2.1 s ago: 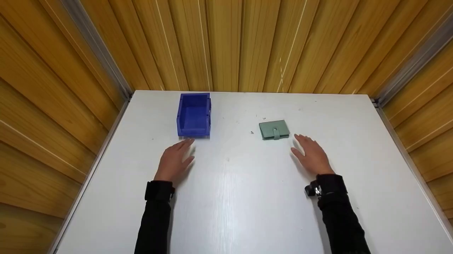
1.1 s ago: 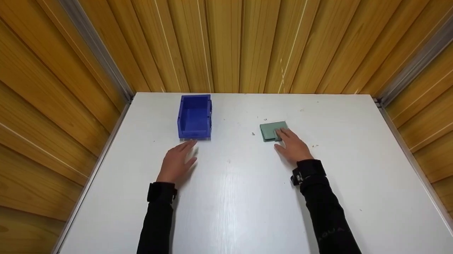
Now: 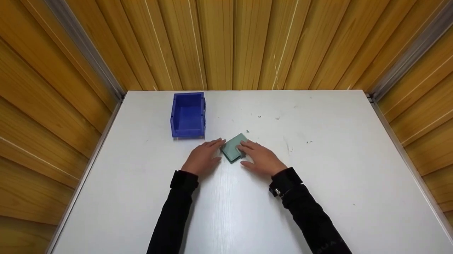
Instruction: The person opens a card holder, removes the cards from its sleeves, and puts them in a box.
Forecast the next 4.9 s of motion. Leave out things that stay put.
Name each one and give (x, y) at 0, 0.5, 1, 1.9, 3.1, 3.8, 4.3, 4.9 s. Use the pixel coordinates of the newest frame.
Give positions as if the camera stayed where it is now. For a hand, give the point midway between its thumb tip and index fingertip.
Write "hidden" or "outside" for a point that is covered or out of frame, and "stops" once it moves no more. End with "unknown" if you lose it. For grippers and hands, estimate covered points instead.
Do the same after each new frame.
left hand: (226, 152) (229, 159) (230, 162) (233, 152) (241, 147) stops
right hand: (243, 157) (240, 160) (239, 160) (239, 157) (246, 153) (247, 156) (248, 155) (262, 155)

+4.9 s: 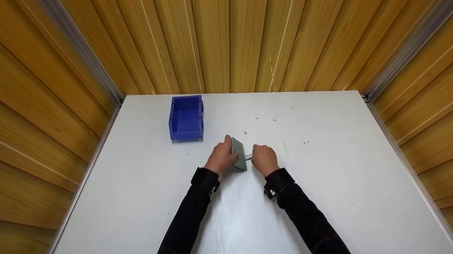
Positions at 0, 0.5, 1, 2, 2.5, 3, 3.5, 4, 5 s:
green card holder: (239, 155) (238, 155) (237, 156) (237, 153) (239, 152) (238, 156) (233, 158) (225, 159) (225, 159)
left hand: (238, 148) (235, 149) (234, 153) (243, 154) (244, 155) (239, 149) (230, 151) (213, 155) (212, 158)
right hand: (260, 156) (261, 156) (264, 158) (264, 158) (264, 158) (265, 158) (264, 158) (265, 158) (241, 156)

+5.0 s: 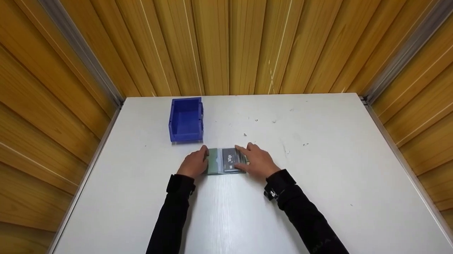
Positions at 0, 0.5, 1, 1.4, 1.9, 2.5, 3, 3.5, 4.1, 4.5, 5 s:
green card holder: (224, 161) (229, 160) (237, 160) stops
black VIP card: (231, 159) (235, 159) (244, 159) (244, 158) (244, 158) (244, 159) (243, 159) (239, 159) (229, 160) (228, 158) (227, 140)
left hand: (212, 160) (216, 160) (225, 160) (238, 161) (240, 161) (240, 161) (240, 162) (236, 161) (226, 161) (225, 158) (224, 144)
right hand: (240, 157) (242, 160) (250, 161) stops

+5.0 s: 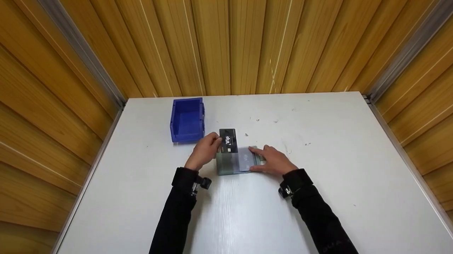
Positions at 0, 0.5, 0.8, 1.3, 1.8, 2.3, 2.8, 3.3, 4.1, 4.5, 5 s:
black VIP card: (228, 140) (227, 141) (225, 138) (209, 127) (188, 117) (186, 121) (189, 126) stops
left hand: (225, 144) (224, 144) (222, 141) (206, 130) (187, 122) (184, 124) (188, 131) (186, 134) (187, 134) (187, 134) (186, 131)

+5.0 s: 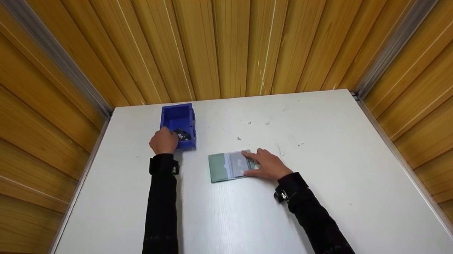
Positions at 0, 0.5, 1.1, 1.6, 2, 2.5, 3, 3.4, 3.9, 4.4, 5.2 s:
left hand: (176, 138) (207, 147) (222, 170) (220, 160) (225, 161) (223, 168) (223, 168) (232, 165) (234, 166) stops
right hand: (247, 166) (246, 167) (247, 171) (239, 168) (231, 174) (239, 167) (249, 166) stops

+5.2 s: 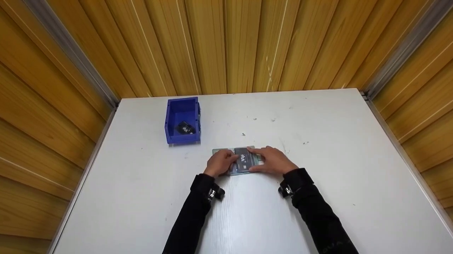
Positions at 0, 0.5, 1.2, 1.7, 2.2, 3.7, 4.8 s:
black VIP card: (243, 159) (243, 159) (244, 159) (244, 159) (242, 159) (226, 161) (184, 115)
left hand: (240, 162) (239, 162) (241, 161) (240, 162) (239, 162) (223, 163) (182, 121)

